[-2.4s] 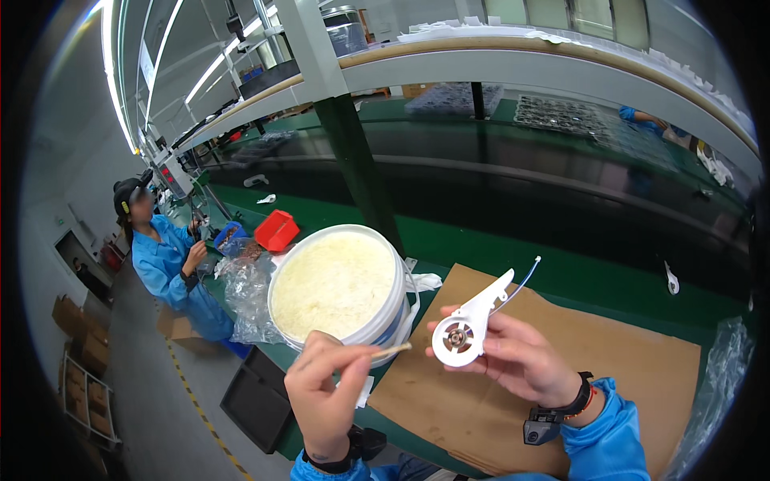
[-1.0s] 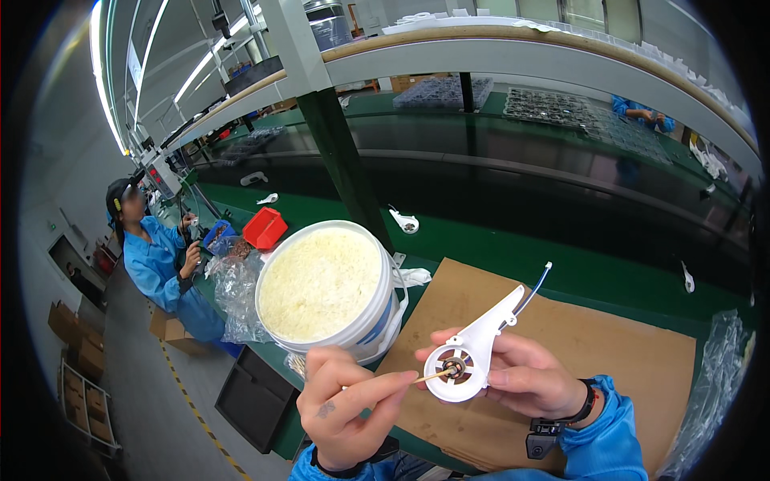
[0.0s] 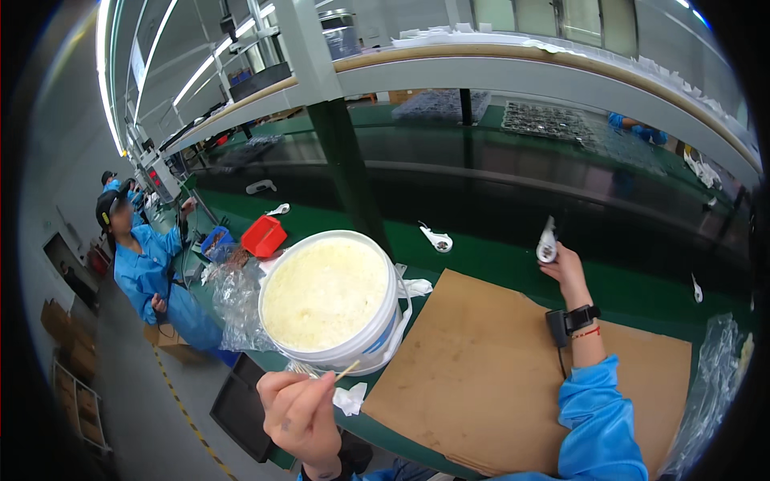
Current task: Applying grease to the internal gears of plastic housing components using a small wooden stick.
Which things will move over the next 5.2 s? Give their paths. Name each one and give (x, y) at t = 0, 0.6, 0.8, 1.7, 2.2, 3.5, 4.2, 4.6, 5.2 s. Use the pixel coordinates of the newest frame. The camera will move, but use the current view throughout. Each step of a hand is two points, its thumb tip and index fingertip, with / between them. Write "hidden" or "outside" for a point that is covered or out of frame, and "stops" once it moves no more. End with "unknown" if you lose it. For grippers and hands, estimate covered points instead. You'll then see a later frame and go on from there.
small wooden stick: (345, 370) (314, 329) (321, 327) (341, 325) (424, 366) (418, 368) (312, 317) (316, 316) (479, 357)
white plastic gear housing: (547, 244) (655, 276) stops
white plastic gear housing: (439, 240) (439, 240) (452, 244) (428, 260) (444, 337) (457, 323) (568, 257) (599, 269) (650, 292)
left hand: (336, 388)/(332, 376) (300, 337)/(299, 332) (310, 335)/(310, 330) (323, 339)/(322, 332) (402, 373)/(403, 358) (398, 390)/(405, 378) (300, 324)/(300, 321) (303, 323)/(302, 319) (456, 357)/(462, 352)
right hand: (556, 242)/(544, 247) (500, 254)/(507, 235) (480, 258)/(484, 233) (451, 316)/(469, 265) (436, 381)/(451, 319) (445, 372)/(465, 306) (561, 267)/(576, 251) (565, 249)/(570, 241) (539, 259)/(533, 269)

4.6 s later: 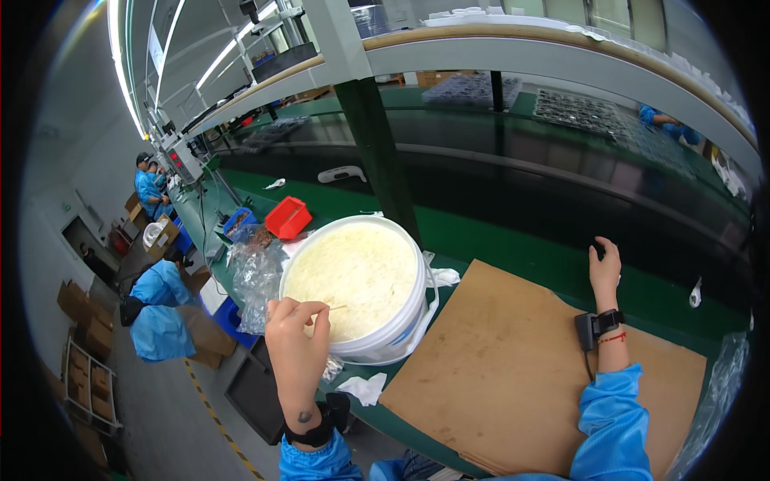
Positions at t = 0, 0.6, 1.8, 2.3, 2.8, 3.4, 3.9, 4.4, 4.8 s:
small wooden stick: (337, 308) (503, 358) (503, 334) (504, 335) (494, 336) (488, 337) (488, 332) (494, 337) (487, 384)
white plastic gear housing: (648, 281) (729, 327) stops
white plastic gear housing: (373, 224) (373, 224) (373, 224) (373, 224) (373, 224) (373, 224) (517, 262) (597, 343) (593, 361)
left hand: (323, 314)/(322, 310) (480, 357)/(486, 351) (487, 337)/(497, 336) (488, 337)/(498, 337) (480, 341)/(488, 339) (473, 342)/(479, 339) (471, 336)/(477, 332) (478, 339)/(487, 336) (464, 388)/(469, 379)
right hand: (593, 247)/(599, 239) (567, 256)/(560, 265) (579, 260)/(572, 258) (574, 265)/(567, 264) (572, 273)/(568, 268) (558, 277)/(559, 265) (515, 253)/(518, 225) (536, 263)/(544, 239) (539, 351)/(561, 306)

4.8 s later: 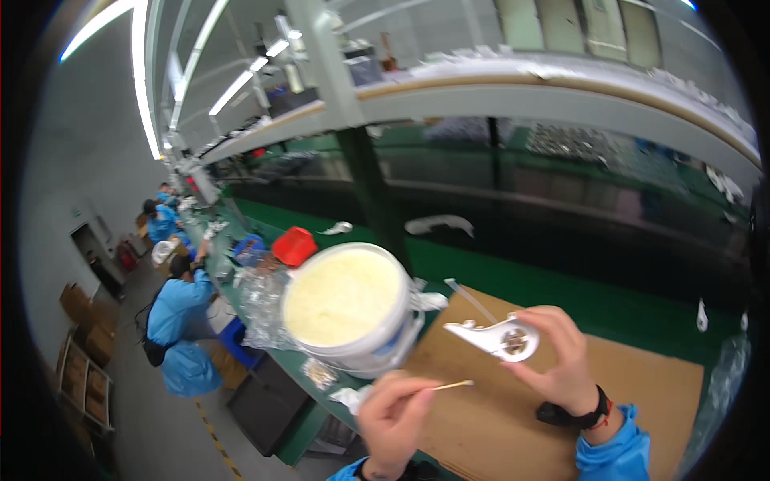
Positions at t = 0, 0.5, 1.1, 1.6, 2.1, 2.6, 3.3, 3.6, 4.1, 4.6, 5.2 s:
small wooden stick: (450, 386) (472, 403) (480, 403) (482, 403) (446, 401) (445, 378) (445, 362) (447, 357) (450, 351) (452, 351) (462, 354)
white plastic gear housing: (502, 340) (482, 390) (481, 391) (484, 393) (515, 352) (641, 292) (648, 312) stops
left hand: (429, 389)/(433, 380) (448, 408)/(452, 400) (453, 410)/(457, 402) (455, 419)/(465, 409) (421, 406)/(423, 402) (409, 397)/(408, 390) (433, 364)/(438, 364) (436, 361)/(442, 360) (437, 354)/(445, 364) (440, 358)/(451, 363) (449, 362)/(459, 367)
right hand: (502, 360)/(517, 317) (485, 411)/(500, 365) (481, 415)/(501, 367) (484, 417)/(500, 367) (496, 373)/(513, 324) (598, 301)/(613, 285) (536, 310)/(533, 313) (539, 310)/(536, 312) (544, 312)/(541, 310) (547, 309)/(544, 309) (553, 300)/(549, 302)

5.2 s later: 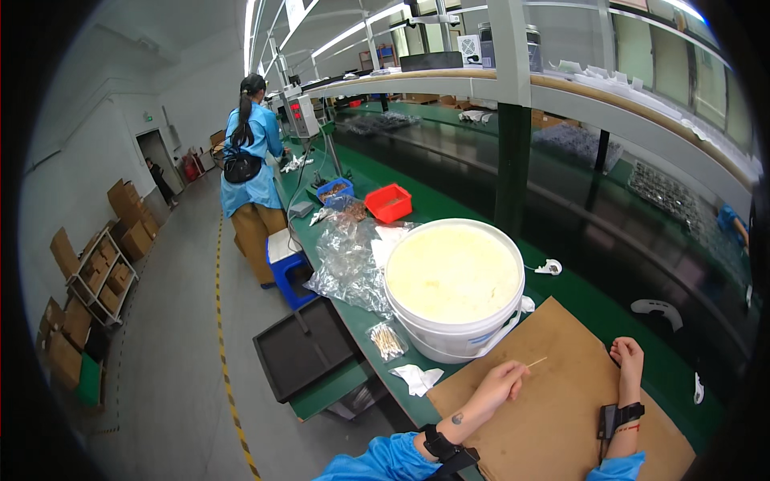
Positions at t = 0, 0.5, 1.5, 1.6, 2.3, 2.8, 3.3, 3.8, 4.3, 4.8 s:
small wooden stick: (535, 363) (540, 377) (536, 376) (536, 376) (529, 373) (501, 365) (450, 289) (453, 289) (550, 392) (570, 406)
white plastic gear housing: (550, 267) (550, 267) (550, 267) (550, 267) (550, 267) (620, 323) (612, 323) (613, 331) (559, 392) (552, 409)
right hand: (620, 341)/(616, 342) (617, 342)/(613, 343) (613, 342)/(609, 343) (613, 341)/(610, 342) (612, 338)/(622, 324) (609, 333)/(616, 310) (590, 339)/(601, 323) (581, 351)/(601, 317) (558, 407)/(613, 352) (570, 418)/(624, 365)

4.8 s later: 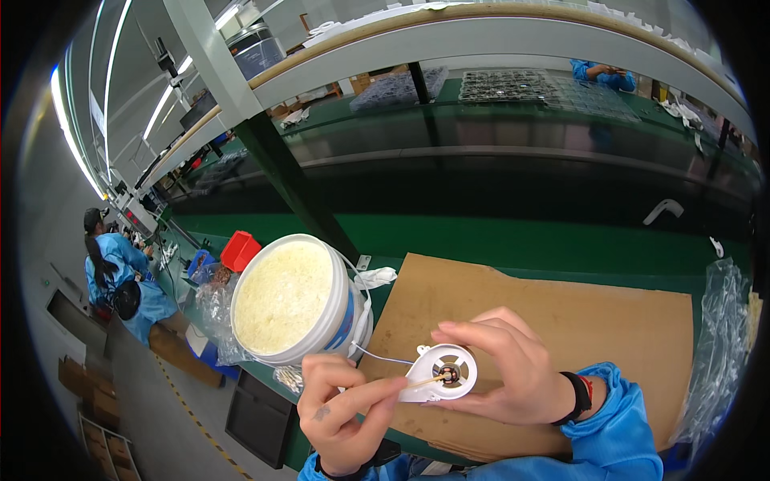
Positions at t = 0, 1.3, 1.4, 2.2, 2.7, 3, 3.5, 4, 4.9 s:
small wooden stick: (426, 381) (439, 376) (435, 376) (382, 357) (366, 363) (390, 375) (404, 378) (408, 374) (417, 383)
white plastic gear housing: (438, 375) (351, 412) (343, 412) (307, 431) (281, 424) (236, 413) (283, 389) (301, 390) (372, 360)
left hand: (395, 396)/(396, 378) (411, 405)/(416, 394) (407, 403)/(410, 394) (366, 379)/(359, 367) (351, 381)/(340, 370) (374, 387)/(364, 372) (391, 394)/(379, 370) (392, 393)/(391, 374) (397, 396)/(399, 381)
right hand: (431, 394)/(444, 324) (442, 390)/(455, 327) (442, 390)/(455, 325) (424, 422)/(413, 343) (437, 406)/(435, 337) (449, 377)/(463, 306) (445, 375)/(463, 302) (445, 384)/(458, 313) (447, 392)/(462, 317)

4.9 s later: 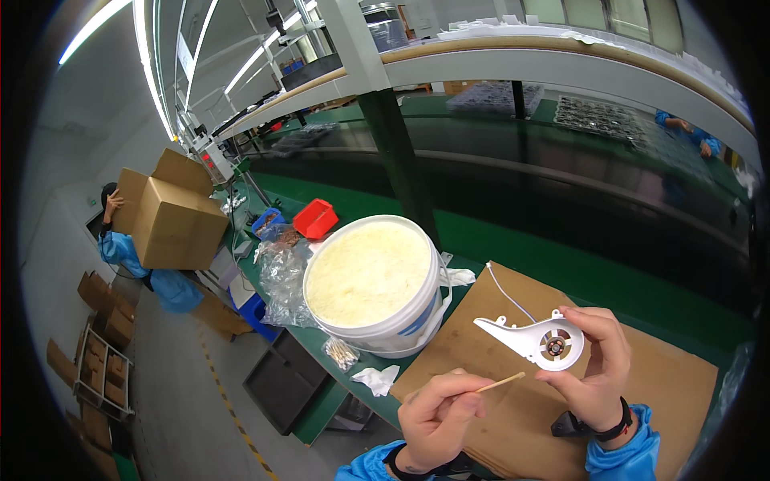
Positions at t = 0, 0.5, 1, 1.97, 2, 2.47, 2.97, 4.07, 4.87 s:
small wooden stick: (499, 384) (500, 388) (497, 390) (513, 382) (513, 382) (518, 379) (515, 382) (494, 377) (358, 312)
white plastic gear housing: (541, 342) (537, 348) (537, 352) (527, 359) (527, 359) (527, 359) (525, 361) (541, 304) (643, 276)
left hand: (476, 392)/(484, 378) (475, 395)/(483, 383) (473, 396)/(481, 388) (493, 387)/(496, 379) (493, 387)/(496, 379) (497, 385)/(498, 378) (492, 389)/(493, 385) (462, 390)/(467, 383) (341, 315)/(349, 308)
right hand: (525, 397)/(561, 327) (521, 405)/(558, 333) (514, 409)/(552, 341) (520, 393)/(553, 330) (520, 393)/(552, 330) (519, 394)/(553, 330) (518, 394)/(549, 331) (539, 329)/(565, 282) (643, 279)/(655, 270)

